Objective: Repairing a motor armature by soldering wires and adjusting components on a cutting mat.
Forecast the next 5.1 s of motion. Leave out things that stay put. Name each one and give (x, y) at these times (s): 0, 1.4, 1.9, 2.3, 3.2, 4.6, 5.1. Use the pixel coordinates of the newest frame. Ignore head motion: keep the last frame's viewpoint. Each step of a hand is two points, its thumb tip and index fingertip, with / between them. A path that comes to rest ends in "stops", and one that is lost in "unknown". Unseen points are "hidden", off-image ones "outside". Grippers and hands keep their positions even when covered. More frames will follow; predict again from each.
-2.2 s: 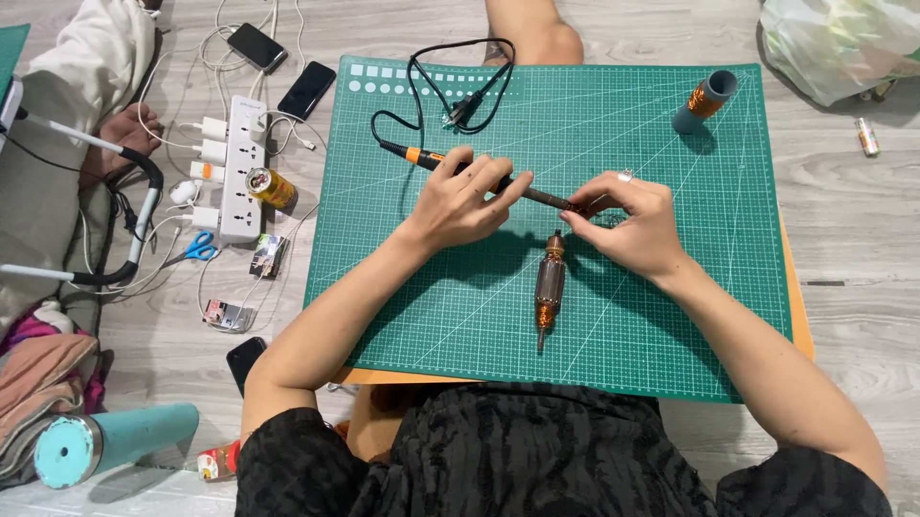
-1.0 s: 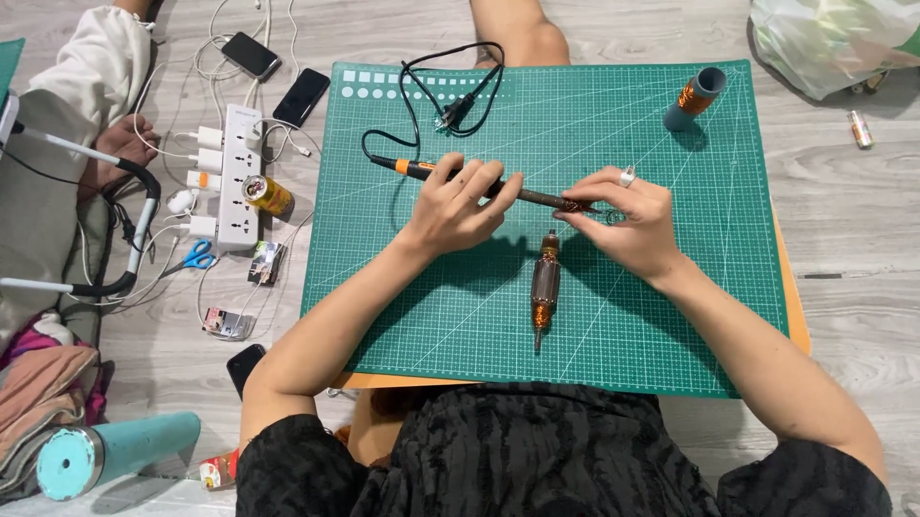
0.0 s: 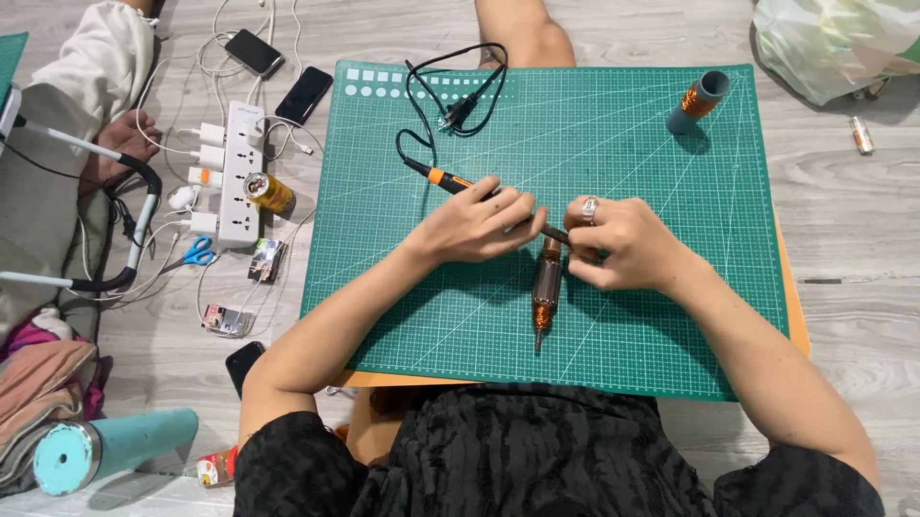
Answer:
black and orange soldering iron: (500, 208) (478, 184) (478, 188) (483, 192) (494, 199) (470, 174) (465, 173)
small coil of thin wire: hidden (599, 216) hidden hidden (611, 196) (630, 195) (619, 201)
left hand: (531, 219)/(531, 211) (528, 195)/(518, 167) (529, 193)/(516, 168) (534, 194)/(519, 173) (541, 193)/(532, 181) (508, 165)/(487, 167) (500, 173)/(487, 170)
right hand: (562, 252)/(595, 257) (570, 209)/(574, 205) (571, 205)/(581, 205) (573, 196)/(580, 199) (590, 193)/(594, 204) (606, 180)/(601, 179) (603, 195)/(597, 192)

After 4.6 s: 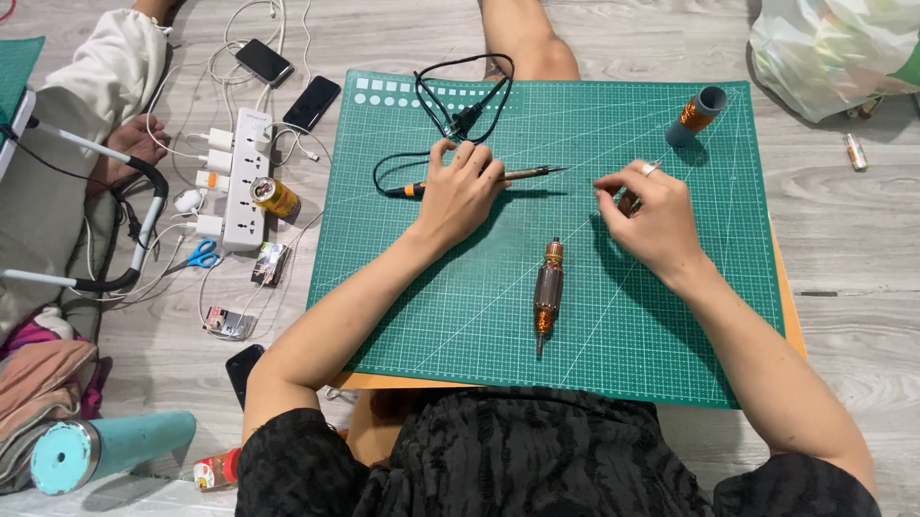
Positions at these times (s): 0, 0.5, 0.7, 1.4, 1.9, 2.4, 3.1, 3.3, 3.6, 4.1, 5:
copper-wound motor armature: (548, 289) (548, 289) (548, 289) (548, 289) (548, 289) (541, 290) (524, 259) (519, 225) (515, 214) (515, 215) (532, 257)
small coil of thin wire: (628, 204) (617, 210) (614, 211) (594, 206) (589, 201) (586, 201) (586, 199) hidden hidden hidden (601, 191)
left hand: (510, 173)/(490, 175) (502, 181)/(490, 177) (501, 182)/(490, 177) (498, 182)/(495, 172) (545, 251)/(534, 216) (548, 306)/(554, 251) (541, 261)/(539, 233) (535, 230)/(533, 202) (530, 213)/(532, 189) (530, 211)/(538, 186) (555, 269)/(558, 234)
right hand: (605, 189)/(601, 188) (602, 204)/(597, 201) (600, 205)/(596, 201) (583, 209)/(580, 208) (584, 206)/(584, 207) (574, 224)/(573, 224) (567, 236)/(560, 221) (574, 217)/(570, 193) (571, 220)/(557, 218) (584, 218)/(561, 223) (577, 220)/(576, 222)

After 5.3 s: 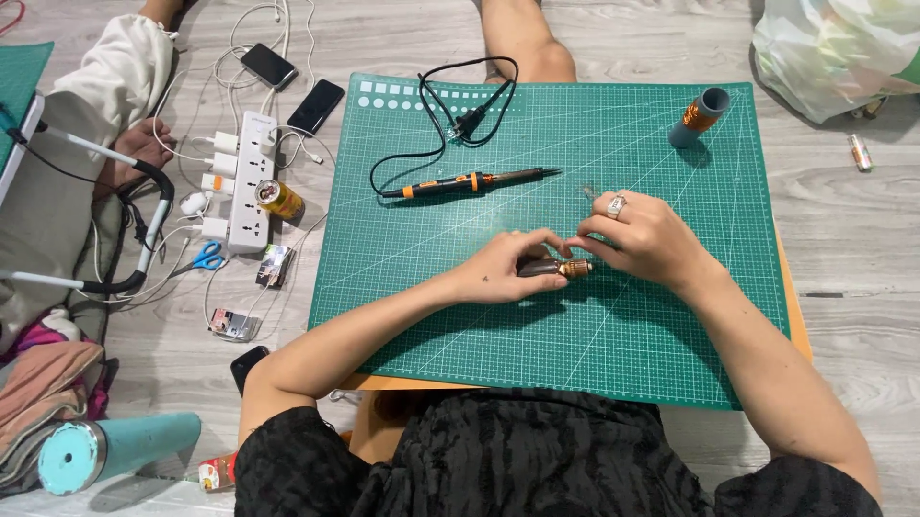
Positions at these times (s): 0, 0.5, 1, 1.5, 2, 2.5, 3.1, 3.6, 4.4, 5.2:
copper-wound motor armature: (538, 267) (529, 255) (519, 230) (531, 269) (528, 266) (510, 229) (525, 241) (519, 238) (510, 234) (511, 235)
small coil of thin wire: (591, 194) (602, 202) (602, 232) (600, 192) (601, 186) hidden hidden hidden (572, 237) (575, 245)
left hand: (562, 283)/(568, 252) (560, 260)/(557, 238) (534, 221)/(534, 204) (553, 271)/(563, 248) (553, 275)/(554, 253) (532, 220)/(528, 198) (543, 237)/(553, 232) (543, 232)/(544, 234) (541, 234)/(543, 227) (549, 250)/(541, 226)
right hand: (574, 232)/(586, 229) (571, 233)/(587, 233) (575, 229)/(565, 233) (580, 220)/(580, 223) (576, 226)/(581, 225) (561, 240)/(559, 243) (568, 235)/(565, 240) (562, 238)/(558, 236) (557, 242)/(552, 230) (555, 246)/(548, 237)

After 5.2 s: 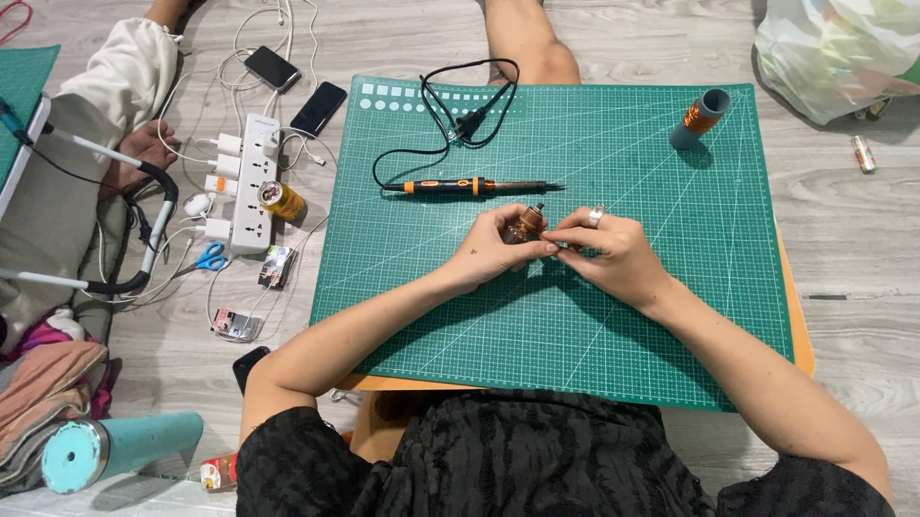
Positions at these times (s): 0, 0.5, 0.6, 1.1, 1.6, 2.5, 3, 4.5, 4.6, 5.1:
left hand: (551, 251)/(543, 227) (546, 241)/(542, 225) (544, 240)/(543, 225) (539, 234)/(541, 220) (539, 225)/(543, 212) (546, 240)/(540, 224) (538, 235)/(538, 218) (545, 246)/(550, 231) (546, 247)/(550, 232) (535, 239)/(545, 228)

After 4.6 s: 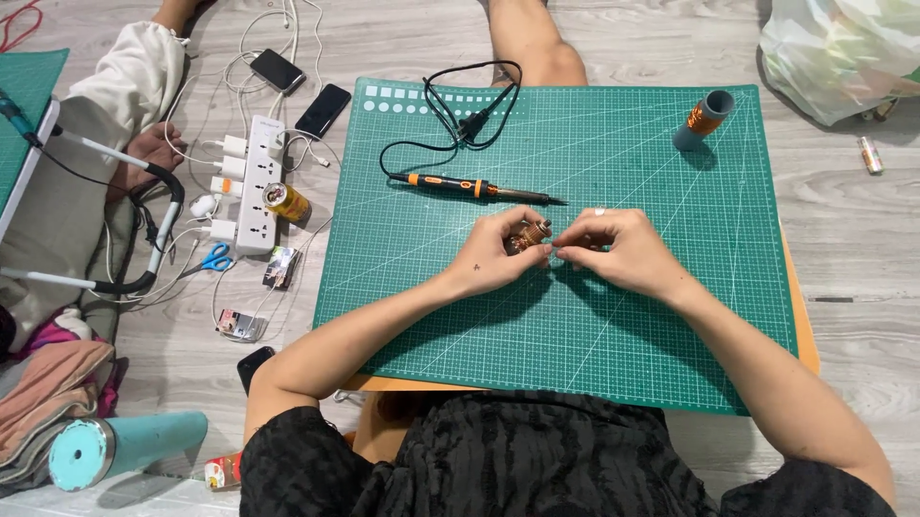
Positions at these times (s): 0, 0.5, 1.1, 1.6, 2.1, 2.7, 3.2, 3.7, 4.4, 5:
right hand: (566, 254)/(558, 246) (566, 241)/(557, 237) (559, 247)/(552, 243) (561, 248)/(555, 247) (561, 247)/(559, 247) (569, 230)/(568, 228) (571, 234)/(563, 230) stops

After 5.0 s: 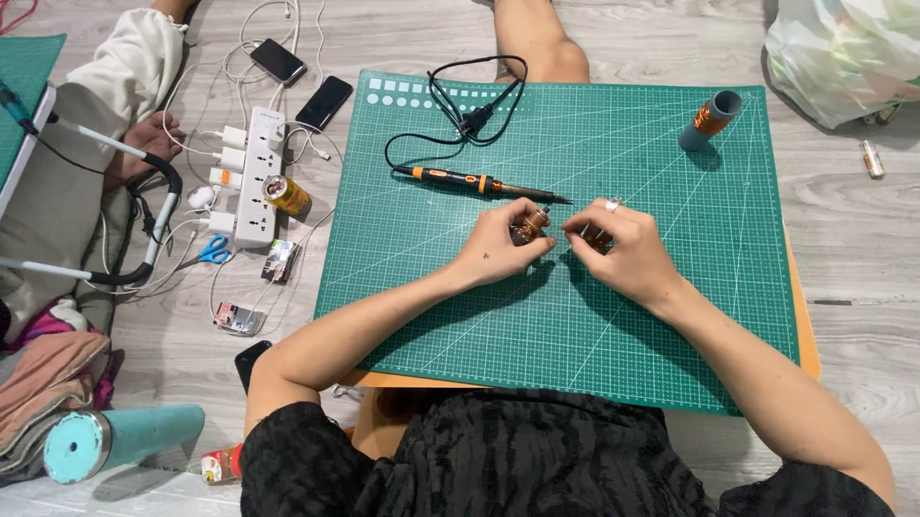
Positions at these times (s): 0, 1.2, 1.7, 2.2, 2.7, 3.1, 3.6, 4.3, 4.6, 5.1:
copper-wound motor armature: (520, 233) (519, 231) (520, 233) (501, 218) stops
small coil of thin wire: (595, 236) (599, 243) (598, 238) (581, 233) (580, 223) (577, 230) (588, 235) hidden hidden hidden
left hand: (550, 243)/(546, 227) (549, 239)/(545, 225) (536, 245)/(544, 227) (517, 218)/(526, 201) (520, 219)/(527, 203) (551, 238)/(532, 207) (539, 229)/(529, 203) (529, 221)/(526, 200) (548, 228)/(529, 202) (537, 222)/(522, 201)
right hand: (574, 234)/(567, 230) (562, 246)/(556, 240) (570, 236)/(563, 231) (571, 240)/(562, 212) (578, 228)/(583, 213) (569, 234)/(569, 226) (571, 239)/(564, 225) (598, 229)/(591, 226) (588, 235)/(574, 233) (591, 226)/(581, 226)

